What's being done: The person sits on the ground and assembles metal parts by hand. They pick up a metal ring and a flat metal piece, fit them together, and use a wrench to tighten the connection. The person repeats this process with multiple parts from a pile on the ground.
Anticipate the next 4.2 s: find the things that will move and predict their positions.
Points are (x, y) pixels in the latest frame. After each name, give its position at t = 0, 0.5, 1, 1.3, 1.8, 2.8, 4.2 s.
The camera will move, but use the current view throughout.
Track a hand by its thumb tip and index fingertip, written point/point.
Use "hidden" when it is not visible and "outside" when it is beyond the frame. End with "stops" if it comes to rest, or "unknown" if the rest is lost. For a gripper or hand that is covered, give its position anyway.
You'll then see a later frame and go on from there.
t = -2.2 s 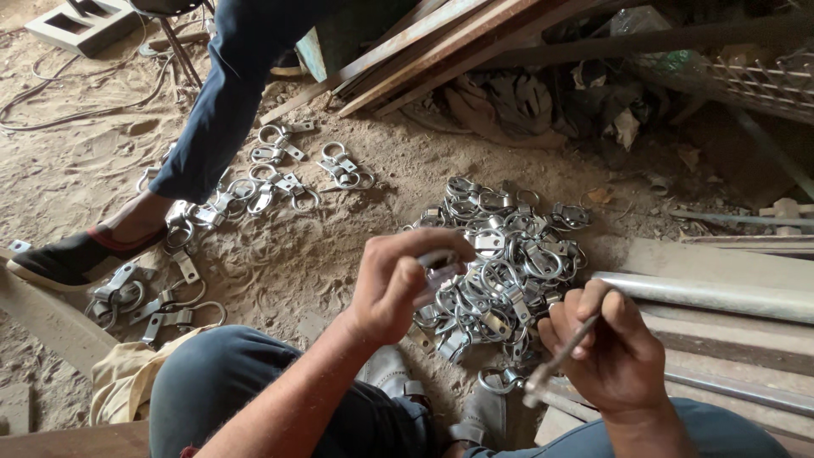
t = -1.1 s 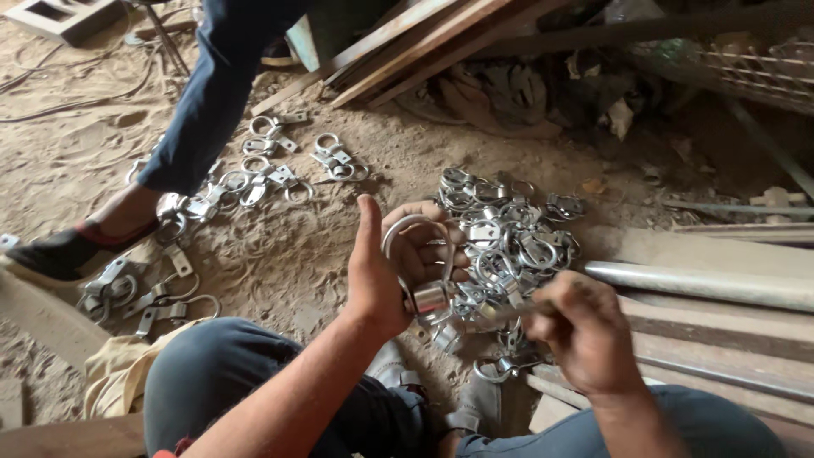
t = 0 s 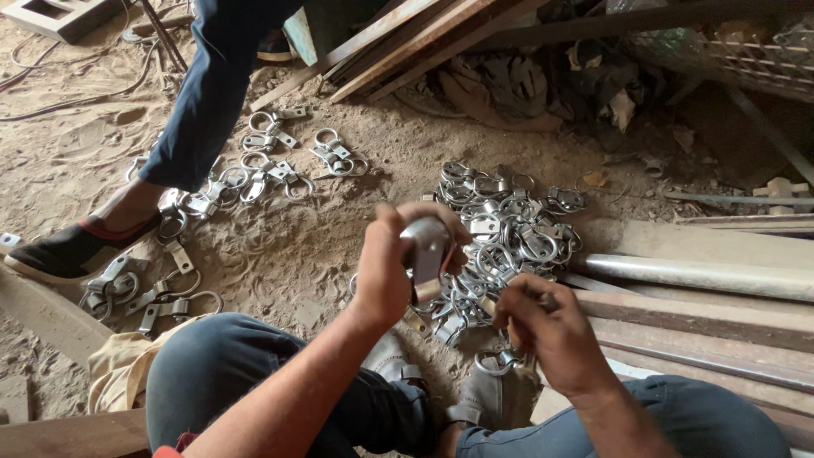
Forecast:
open-ended steel wrench: (539, 312) (506, 310) (521, 351) (548, 323) (518, 308) (509, 307) (509, 305)
metal ring with hinged flat plate: (427, 254) (430, 266) (420, 261) (439, 265) (421, 274) stops
left hand: (388, 217)/(459, 231) (377, 202)/(454, 226) (359, 195)/(440, 213) (409, 250)/(469, 247) (353, 192)/(434, 209) (354, 188)/(433, 208) (349, 186)/(432, 205)
right hand: (510, 293)/(505, 317) (477, 305)/(472, 286) (552, 314)/(512, 342) (521, 286)/(501, 302) (494, 295)/(488, 299) (518, 292)/(506, 282) (544, 276)/(525, 281)

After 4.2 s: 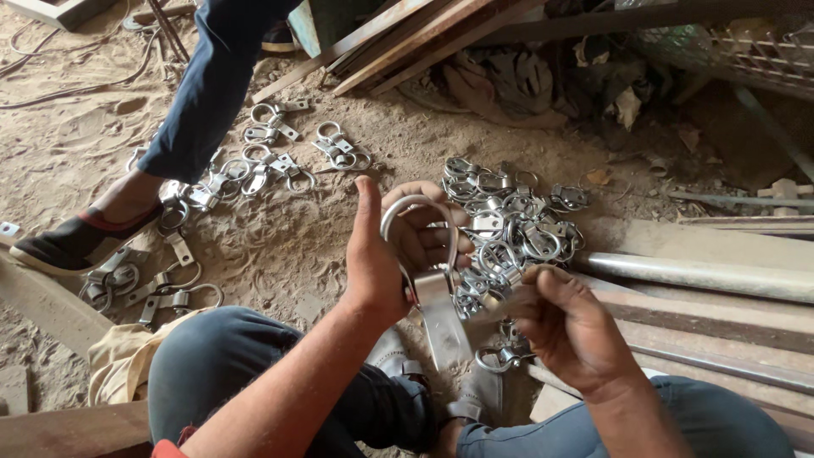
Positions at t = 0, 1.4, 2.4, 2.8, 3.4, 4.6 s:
open-ended steel wrench: (515, 303) (595, 305) (539, 319) (549, 284) (517, 311) (548, 354)
metal ring with hinged flat plate: (429, 274) (426, 255) (412, 241) (410, 242) (417, 245) (405, 241)
left hand: (357, 180)/(441, 201) (368, 179)/(443, 205) (341, 203)/(410, 195) (335, 209)/(406, 198) (360, 199)/(420, 198) (336, 175)/(417, 177)
right hand: (551, 274)/(532, 279) (605, 274)/(585, 266) (525, 307)/(515, 292) (529, 330)/(516, 325) (496, 314)/(489, 313) (511, 327)/(496, 326)

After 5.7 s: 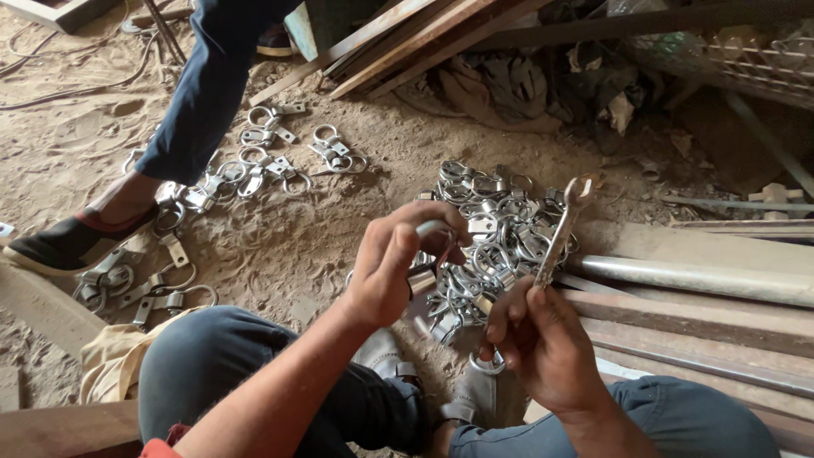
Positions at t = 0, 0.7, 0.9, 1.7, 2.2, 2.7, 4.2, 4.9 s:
open-ended steel wrench: (555, 251) (499, 294) (482, 276) (589, 297) (524, 299) (548, 258) (655, 244) (671, 253)
metal ring with hinged flat plate: (427, 254) (408, 255) (416, 264) (421, 255) (408, 258) (404, 247) (462, 348) hidden
left hand: (403, 234)/(461, 228) (342, 188)/(417, 191) (350, 190)/(431, 201) (385, 219)/(448, 220) (340, 189)/(419, 195) (353, 187)/(425, 198) (479, 371)/(454, 347) (449, 282)/(441, 285)
right hand: (545, 291)/(523, 316) (482, 316)/(475, 322) (467, 311)/(447, 304) (557, 311)/(531, 320) (493, 305)/(481, 307) (548, 289)/(527, 319) (651, 249)/(624, 264) (670, 245)/(653, 256)

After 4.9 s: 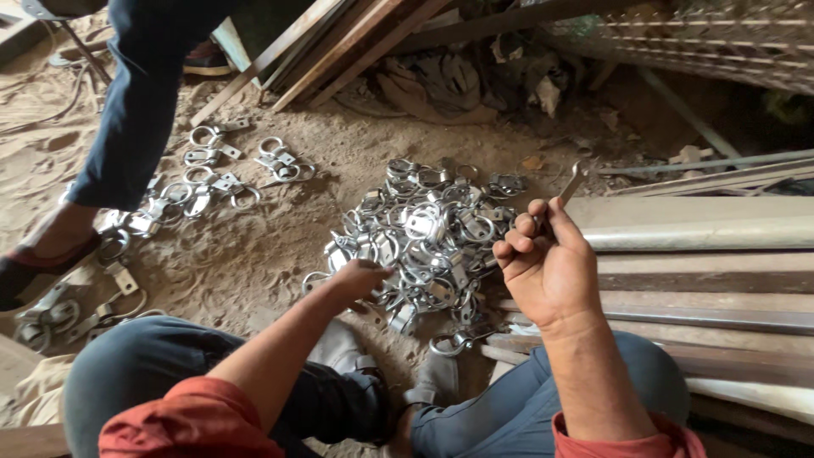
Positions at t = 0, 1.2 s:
open-ended steel wrench: (557, 206) (500, 213)
left hand: (394, 269)/(389, 275) (253, 223)/(246, 222)
right hand: (557, 199)/(542, 210) (504, 219)/(490, 230)

